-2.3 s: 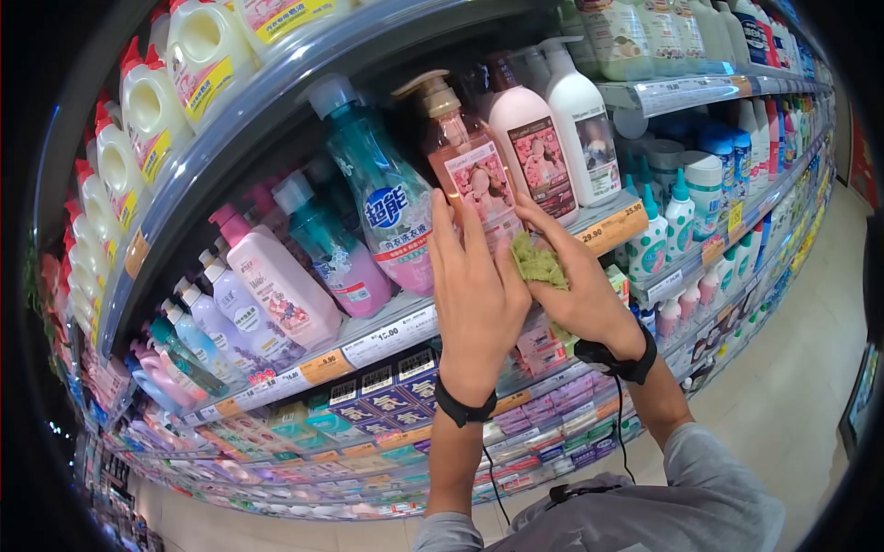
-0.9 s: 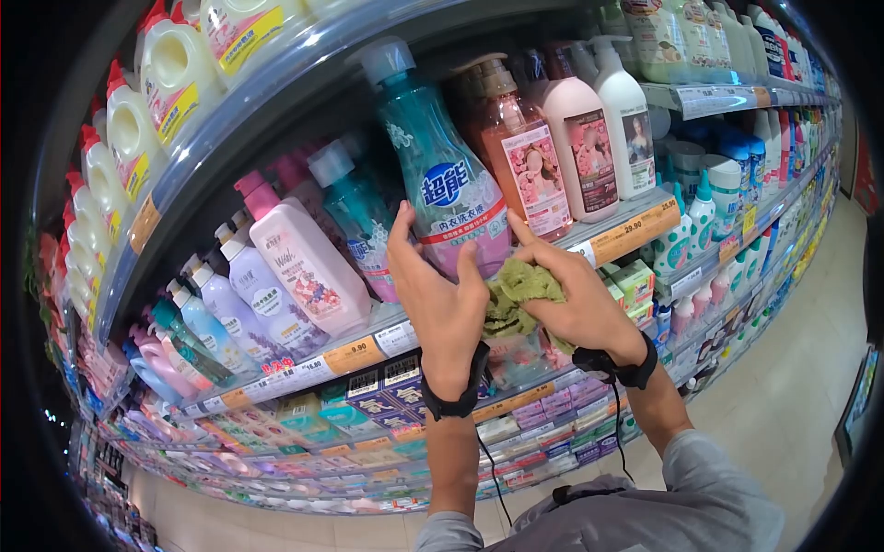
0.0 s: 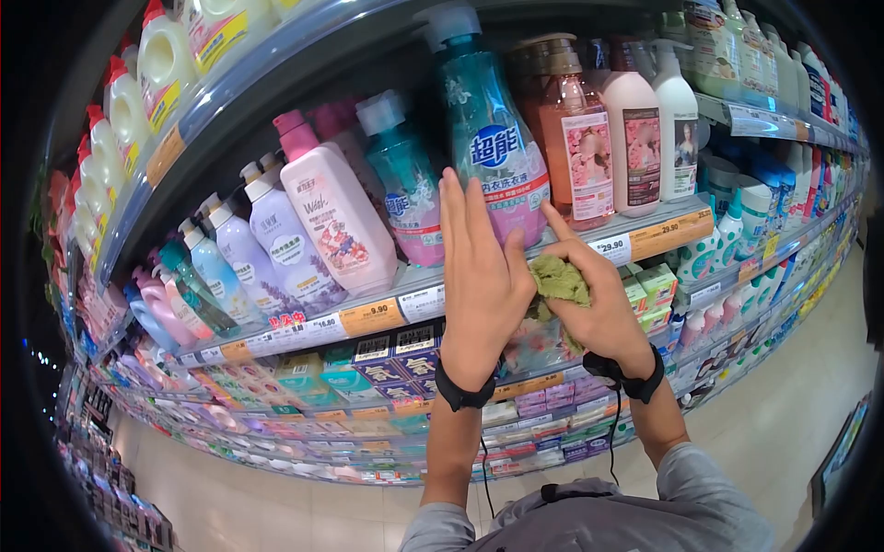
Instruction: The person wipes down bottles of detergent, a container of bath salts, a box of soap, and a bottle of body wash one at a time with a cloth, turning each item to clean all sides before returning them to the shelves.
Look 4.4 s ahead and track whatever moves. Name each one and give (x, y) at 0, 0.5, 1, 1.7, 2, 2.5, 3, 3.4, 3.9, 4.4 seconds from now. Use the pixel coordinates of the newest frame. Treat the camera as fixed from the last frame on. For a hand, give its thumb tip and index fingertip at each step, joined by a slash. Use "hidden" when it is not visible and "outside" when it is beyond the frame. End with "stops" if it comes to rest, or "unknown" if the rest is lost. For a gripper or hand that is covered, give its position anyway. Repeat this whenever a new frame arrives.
green cleaning cloth: (557, 284) (494, 297) (482, 281) (498, 288) (492, 319) (512, 388) (565, 402) (535, 442) (524, 434) (484, 435)
small teal and pink detergent bottle: (406, 186) (406, 186) (402, 185) (419, 190) (416, 241) (363, 415) (471, 464) (522, 469) (526, 446) (484, 463)
left hand: (511, 235)/(478, 187) (442, 228)/(389, 190) (435, 229)/(389, 200) (448, 239)/(370, 199) (443, 259)/(379, 206) (338, 458)/(322, 346) (510, 488)/(454, 440) (549, 483)/(521, 445) (544, 469)/(519, 427) (500, 480)/(477, 436)
right hand: (550, 300)/(543, 264) (482, 307)/(474, 270) (465, 281)/(456, 220) (491, 292)/(469, 229) (493, 322)/(469, 263) (527, 390)/(524, 378) (578, 427)/(568, 389) (557, 489)/(534, 449) (540, 481)/(522, 434) (501, 469)/(484, 433)

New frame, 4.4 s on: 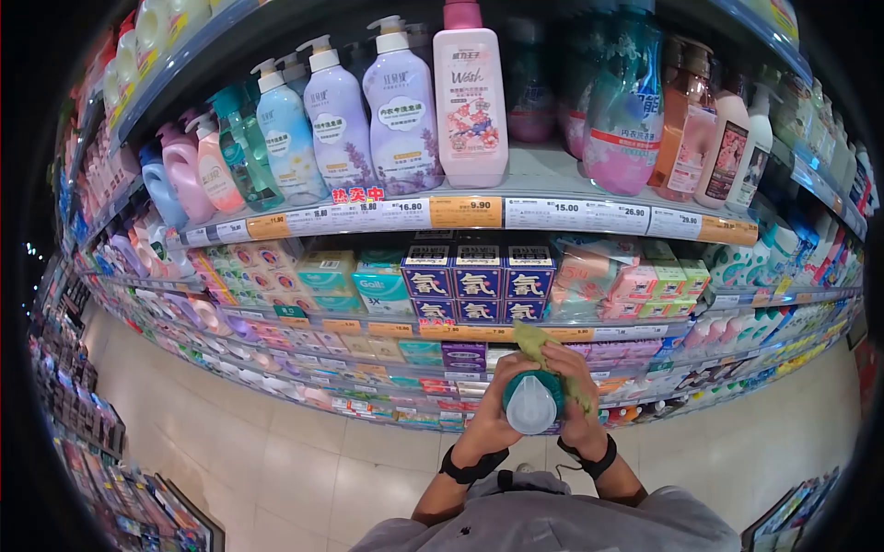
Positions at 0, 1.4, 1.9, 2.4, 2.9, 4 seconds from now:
green cleaning cloth: (552, 362) (540, 373) (581, 392) (573, 350) (577, 389) (637, 215)
small teal and pink detergent bottle: (532, 396) (545, 390) (549, 377) (540, 404) (540, 383) (566, 220)
left hand: (541, 417)/(535, 365) (556, 421)/(545, 361) (552, 415)/(530, 366) (554, 420)/(536, 375) (554, 424)/(526, 361) (572, 218)/(564, 160)
right hand: (568, 398)/(549, 360) (533, 404)/(566, 341) (561, 417)/(608, 341) (556, 402)/(559, 370) (546, 422)/(544, 398) (588, 275)/(628, 193)

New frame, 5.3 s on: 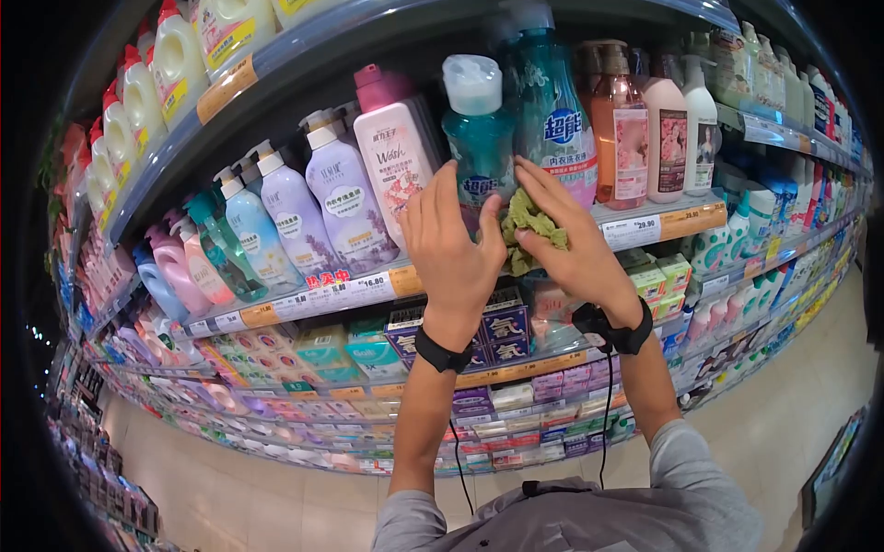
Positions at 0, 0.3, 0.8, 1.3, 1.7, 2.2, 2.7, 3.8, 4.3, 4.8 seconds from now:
green cleaning cloth: (530, 228) (527, 228) (520, 235) (587, 256) (854, 249) hidden hidden (346, 226) (324, 241) (335, 220)
small teal and pink detergent bottle: (479, 149) (473, 146) (473, 147) (526, 151) stops
lavender pump bottle: (347, 201) (347, 201) (347, 201) (347, 201) (347, 201) (347, 201) (347, 201) (347, 201) (347, 201) (348, 156)
left hand: (489, 204)/(452, 165) (491, 215)/(453, 165) (487, 227)/(455, 174) (460, 325)/(453, 296) (371, 541)/(399, 511) (355, 520)/(371, 514) (247, 302)/(238, 269) (213, 409)/(216, 416) (45, 255)/(48, 267) (269, 148)/(280, 161)
right hand: (522, 237)/(521, 172) (518, 233)/(515, 175) (512, 239)/(506, 194) (603, 245)/(597, 215) (847, 226)/(854, 217) (851, 341)/(862, 332) (369, 87)/(355, 83) (335, 204)/(349, 174) (309, 209)/(317, 197) (321, 194)/(346, 179)

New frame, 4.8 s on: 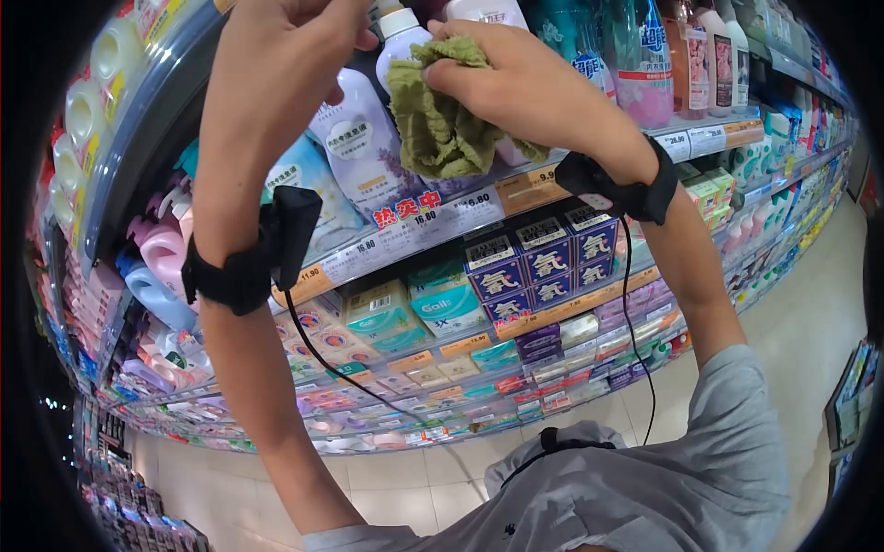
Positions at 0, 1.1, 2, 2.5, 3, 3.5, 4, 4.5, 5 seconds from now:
green cleaning cloth: (442, 113) (563, 74) (426, 315) (474, 330) (502, 317) (543, 287) (530, 263) (502, 122) (491, 134)
lavender pump bottle: (409, 62) (349, 134) (412, 384) (433, 392) (442, 381) (465, 348) (415, 308) (374, 52) (416, 79)
left hand: outside/(361, 32) (369, 136)/(292, 98) (461, 414)/(357, 348) (462, 423)/(395, 359) (446, 423)/(390, 348) (457, 392)/(392, 332) (444, 308)/(361, 272) (366, 91)/(310, 8) (410, 102)/(374, 43)
right hand: (433, 70)/(446, 65) (632, 53)/(574, 16) (477, 378)/(446, 317) (499, 383)/(473, 328) (535, 369)/(501, 306) (572, 343)/(557, 313) (566, 278)/(522, 235) (523, 103)/(461, 39) (503, 101)/(467, 54)

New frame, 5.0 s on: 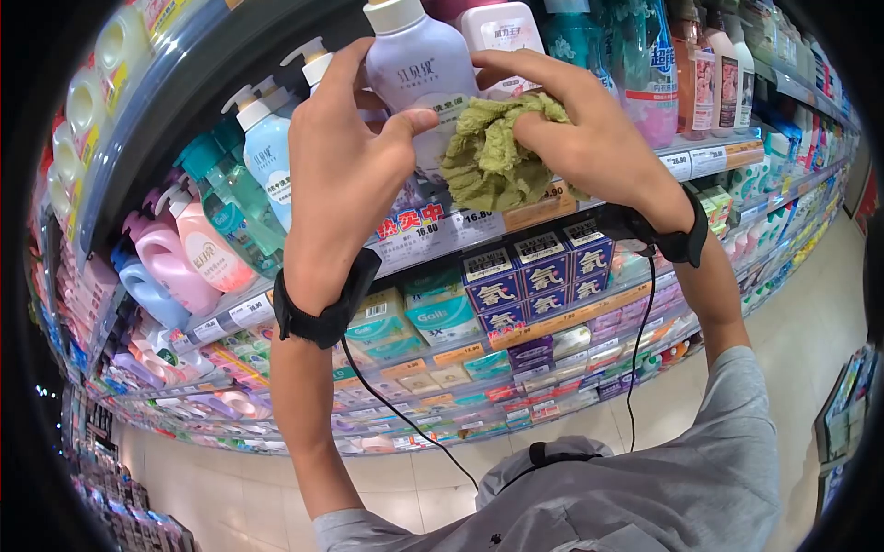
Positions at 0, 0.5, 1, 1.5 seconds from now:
green cleaning cloth: (500, 152) (493, 146) (484, 156) (481, 164)
left hand: (420, 115)/(386, 51) (430, 125)/(388, 51) (428, 122)/(391, 54) (440, 119)/(397, 59)
right hand: (514, 120)/(480, 68) (507, 116)/(484, 78) (498, 135)/(482, 108) (497, 156)/(488, 132)

